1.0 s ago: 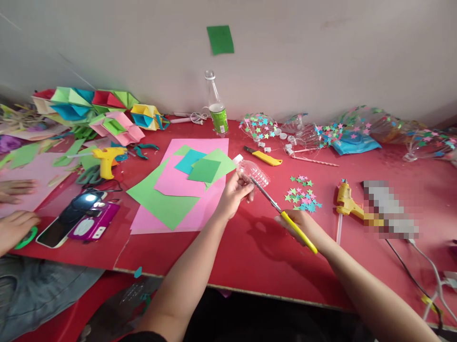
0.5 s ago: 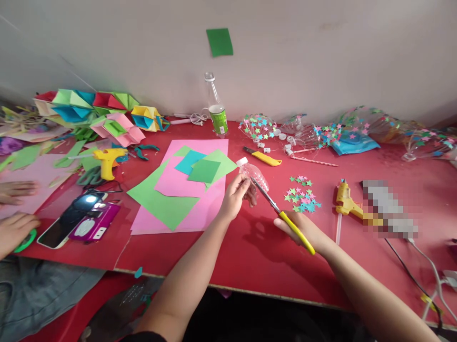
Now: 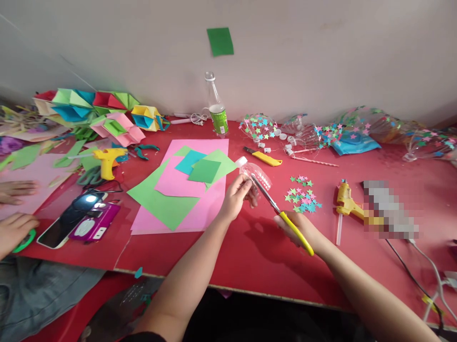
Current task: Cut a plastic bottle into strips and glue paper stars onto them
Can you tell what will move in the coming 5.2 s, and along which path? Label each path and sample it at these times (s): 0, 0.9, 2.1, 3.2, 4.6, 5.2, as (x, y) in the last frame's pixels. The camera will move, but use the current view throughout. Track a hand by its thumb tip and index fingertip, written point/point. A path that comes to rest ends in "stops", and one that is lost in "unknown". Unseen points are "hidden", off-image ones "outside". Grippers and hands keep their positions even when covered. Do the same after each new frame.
clear plastic bottle top with white cap: (255, 177) (261, 182) (245, 171) (244, 170) (250, 176) (255, 178)
left hand: (254, 181)/(251, 188) (264, 187)/(259, 195) (246, 177)/(240, 178) (248, 178)/(242, 178) (254, 182)/(251, 187) (257, 185)/(254, 193)

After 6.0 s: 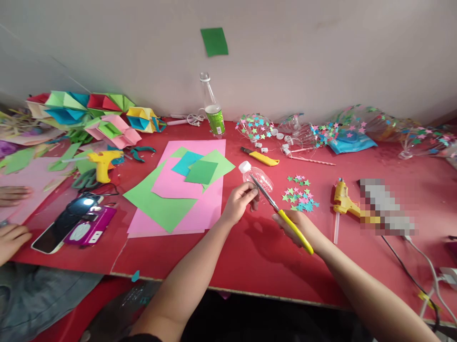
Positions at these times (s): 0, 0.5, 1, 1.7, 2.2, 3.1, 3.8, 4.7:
clear plastic bottle top with white cap: (256, 181) (257, 182) (258, 179) (242, 174) (244, 175) (248, 181) (251, 186) (247, 183)
left hand: (258, 190)/(256, 197) (260, 191)/(257, 199) (259, 190)/(255, 193) (241, 179)/(238, 181) (243, 179)/(240, 182) (247, 184)/(244, 187) (252, 187)/(248, 190) (239, 177)/(234, 170)

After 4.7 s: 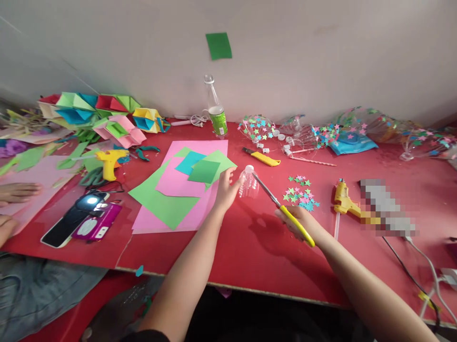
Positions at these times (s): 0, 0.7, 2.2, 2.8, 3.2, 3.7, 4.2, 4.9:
clear plastic bottle top with white cap: (248, 182) (265, 185) (262, 198) (266, 199) (269, 201) (265, 200) (265, 202) (269, 204)
yellow-handled scissors: (278, 204) (294, 189) (294, 195) (285, 191) (283, 193) (298, 191) (291, 188) (298, 189)
left hand: (241, 177)/(236, 170) (258, 189)/(260, 176) (256, 181)/(260, 182) (261, 188)/(264, 185) (265, 191)/(268, 188) (264, 195)/(266, 191) (264, 186)/(264, 186) (267, 201)/(268, 190)
right hand: (271, 213)/(286, 224) (285, 194)/(289, 205) (281, 209)/(285, 206) (276, 208)/(282, 205) (276, 209)/(285, 208) (285, 205)/(292, 201) stops

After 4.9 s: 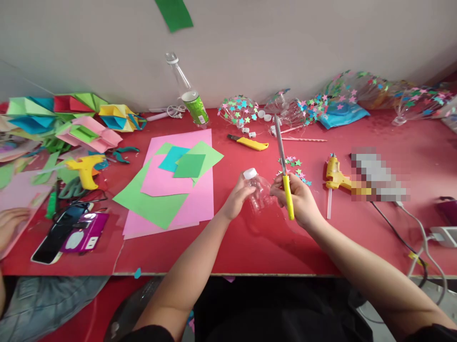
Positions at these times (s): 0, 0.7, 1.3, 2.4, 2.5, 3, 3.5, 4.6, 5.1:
yellow-handled scissors: (284, 170) (281, 169) (277, 173) (277, 175) (273, 175) (276, 173) (274, 176) (274, 178) (272, 179)
left hand: (255, 187)/(256, 175) (246, 192)/(251, 174) (247, 180)/(259, 171) (255, 184)/(254, 165) (254, 184)/(255, 166) (259, 188)/(259, 168) (262, 190)/(260, 172) (245, 193)/(253, 171) (256, 197)/(257, 175)
right hand: (270, 191)/(278, 185) (270, 189)/(283, 185) (264, 195)/(279, 188) (265, 194)/(280, 189) (265, 194)/(279, 190) (263, 194)/(280, 189) (263, 192)/(280, 191) (265, 198)/(279, 193) (264, 198)/(277, 193)

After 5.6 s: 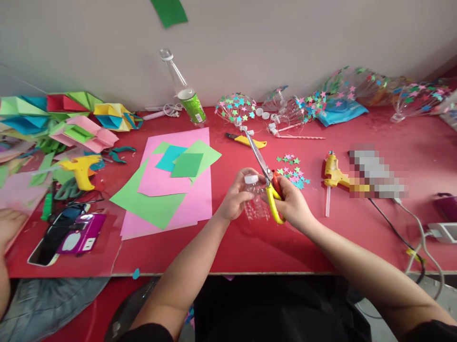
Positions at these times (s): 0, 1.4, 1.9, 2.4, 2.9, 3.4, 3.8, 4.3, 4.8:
clear plastic bottle top with white cap: (256, 197) (260, 186) (257, 185) (256, 179) (258, 176) (264, 180) (266, 181) (264, 179) (263, 175)
yellow-handled scissors: (268, 180) (273, 178) (274, 178) (274, 179) (278, 179) (286, 176) (298, 171) (292, 174) (292, 169)
left hand: (255, 195)/(255, 175) (257, 189)/(252, 168) (255, 188)/(250, 173) (252, 189)/(246, 176) (249, 190)/(256, 187) (257, 194)/(261, 188) (258, 193)/(268, 185) (258, 195)/(266, 196) (263, 198)/(273, 199)
right hand: (263, 197)/(276, 194) (269, 195)/(277, 190) (263, 196)/(278, 189) (267, 194)/(279, 191) (266, 191)/(281, 190) (270, 187)/(276, 186) (275, 187)/(280, 185) (273, 188)/(279, 187) (275, 181)/(282, 187)

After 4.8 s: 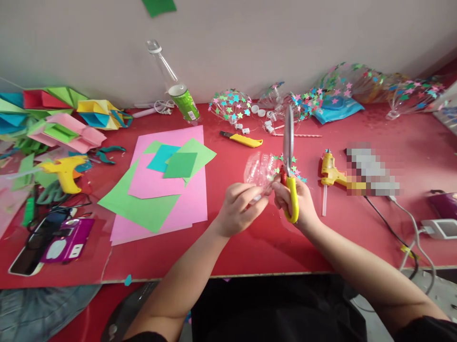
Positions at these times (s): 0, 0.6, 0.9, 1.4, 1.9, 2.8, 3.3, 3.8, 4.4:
clear plastic bottle top with white cap: (258, 176) (263, 175) (264, 179) (260, 176) (263, 178) (259, 171) (260, 175) (258, 177) (267, 183)
yellow-handled scissors: (288, 170) (298, 169) (289, 177) (281, 171) (282, 170) (282, 168) (279, 169) (275, 172) (278, 168)
left hand: (259, 199)/(269, 200) (256, 204)/(255, 186) (260, 195)/(261, 183) (257, 182)/(263, 187) (258, 185)/(264, 188) (259, 193)/(244, 181) (256, 194)/(248, 183) (254, 195)/(244, 188) (265, 203)/(254, 190)
right hand: (271, 182)/(278, 188) (275, 183)/(283, 188) (270, 188)/(280, 189) (263, 187)/(274, 186) (264, 185)/(275, 185) (267, 185)/(272, 191) (261, 185)/(269, 193) (258, 191)/(268, 194) (264, 189)/(269, 195)

